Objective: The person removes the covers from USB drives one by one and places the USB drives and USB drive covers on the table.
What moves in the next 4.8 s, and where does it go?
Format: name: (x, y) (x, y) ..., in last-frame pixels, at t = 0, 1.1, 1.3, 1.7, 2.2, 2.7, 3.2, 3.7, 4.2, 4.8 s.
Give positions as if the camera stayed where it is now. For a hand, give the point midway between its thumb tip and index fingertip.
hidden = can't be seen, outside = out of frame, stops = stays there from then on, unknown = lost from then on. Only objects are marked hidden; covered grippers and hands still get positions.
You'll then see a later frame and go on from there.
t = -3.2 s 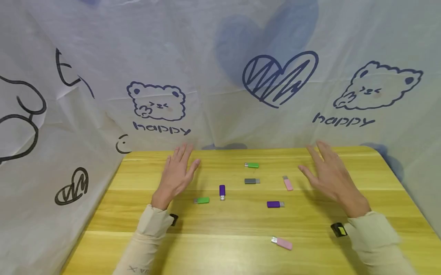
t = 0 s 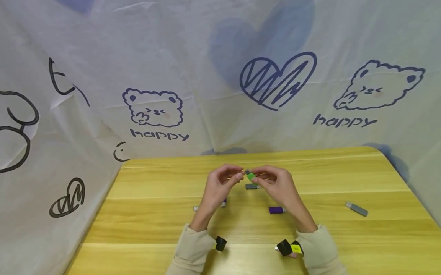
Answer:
green USB drive: (251, 176) (250, 180) (251, 180) (261, 173) (257, 165) stops
clear USB cover: (247, 172) (222, 168) (223, 169) (229, 172) (228, 172) (228, 173) (230, 175) (233, 179) (242, 170) (248, 170)
left hand: (240, 171) (223, 164) (222, 165) (227, 169) (226, 169) (227, 170) (228, 171) (232, 175) (240, 167) (246, 166)
right hand: (248, 174) (248, 178) (248, 177) (258, 170) (255, 160) (253, 162) (255, 162) (275, 165) (292, 169) (303, 170)

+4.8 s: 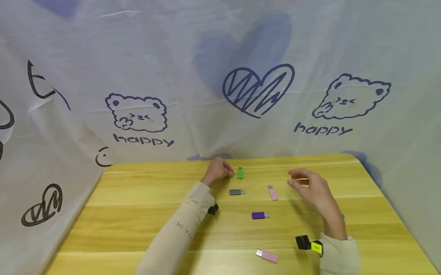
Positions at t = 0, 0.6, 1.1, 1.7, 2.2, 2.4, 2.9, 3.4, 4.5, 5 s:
pink USB drive: (273, 193) (273, 193) (273, 193) (271, 190) (271, 191) (269, 186) (262, 181) (246, 185) (242, 187) (241, 187)
clear USB cover: (270, 187) (270, 187) (270, 187) (270, 187) (267, 188) (265, 184) (257, 178) (241, 183) (237, 184) (236, 184)
left hand: (231, 171) (228, 167) (219, 170) (220, 175) (222, 175) (223, 175) (228, 176) (236, 180) stops
right hand: (284, 175) (281, 177) (274, 178) (267, 185) (265, 187) (265, 183) (257, 178) (242, 182) (238, 184) (238, 185)

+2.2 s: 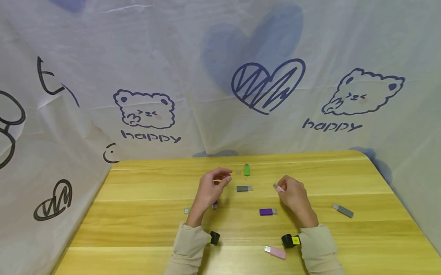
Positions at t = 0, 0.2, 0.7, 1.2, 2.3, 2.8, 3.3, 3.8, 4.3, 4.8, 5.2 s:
pink USB drive: (279, 189) (277, 184) (270, 179) (255, 182) (251, 184) (249, 184) (250, 185) (266, 180) (269, 167) stops
clear USB cover: (275, 186) (273, 181) (266, 175) (249, 180) (245, 181) (245, 181) (244, 182) (229, 176) (232, 179) stops
left hand: (230, 173) (230, 173) (236, 173) (244, 177) (242, 178) (242, 179) (240, 177) (228, 173) (231, 176) (231, 178) (233, 179)
right hand: (273, 184) (272, 181) (265, 175) (251, 179) (246, 181) (247, 182) (247, 182) (261, 177) (266, 164) stops

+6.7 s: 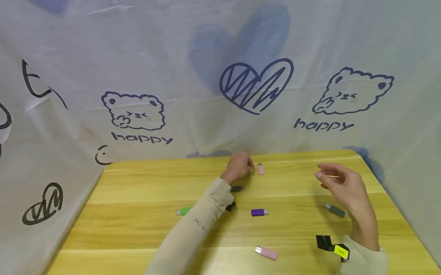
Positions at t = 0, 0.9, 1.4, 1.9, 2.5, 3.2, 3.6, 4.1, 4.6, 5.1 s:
gray USB drive: (336, 211) (336, 211) (336, 211) (334, 210) (331, 208) (328, 203) (304, 186) (265, 175) (246, 177) (240, 179)
clear USB cover: (328, 206) (328, 206) (328, 206) (328, 206) (327, 206) (324, 202) (300, 184) (261, 173) (242, 174) (237, 177)
left hand: (250, 168) (246, 160) (224, 161) (220, 163) (220, 164) (221, 165) (223, 165) (227, 166) (230, 169) (235, 173)
right hand: (310, 167) (308, 169) (298, 169) (302, 180) (319, 199) (318, 200) (296, 184) (262, 172) (246, 174) (241, 177)

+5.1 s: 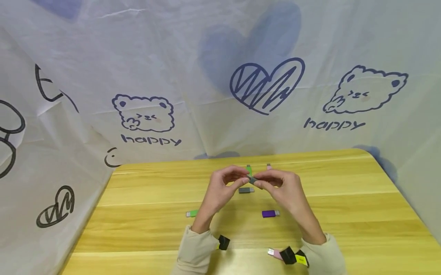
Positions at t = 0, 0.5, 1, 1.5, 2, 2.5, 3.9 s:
gray USB drive: (253, 180) (252, 182) (251, 183) (250, 183) (250, 185) (274, 176) (290, 170)
clear USB cover: (249, 178) (248, 180) (247, 180) (246, 180) (245, 182) (228, 174) (239, 180)
left hand: (246, 174) (246, 176) (245, 176) (244, 176) (240, 175) (226, 171) (238, 178)
right hand: (252, 178) (251, 179) (250, 180) (249, 181) (251, 182) (270, 173) (287, 164)

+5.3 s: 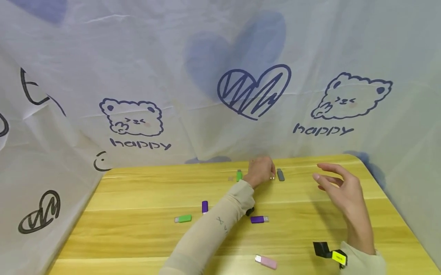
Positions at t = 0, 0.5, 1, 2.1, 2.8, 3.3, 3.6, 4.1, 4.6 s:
purple USB drive: (258, 219) (258, 219) (258, 219) (255, 220) (254, 210) (257, 183) (259, 181) (248, 184) (244, 187)
left hand: (270, 174) (270, 173) (251, 164) (213, 173) (220, 175) (231, 180) (237, 184) stops
right hand: (310, 168) (307, 168) (290, 171) (252, 215) (251, 207) (250, 181) (253, 179) (248, 181) (242, 186)

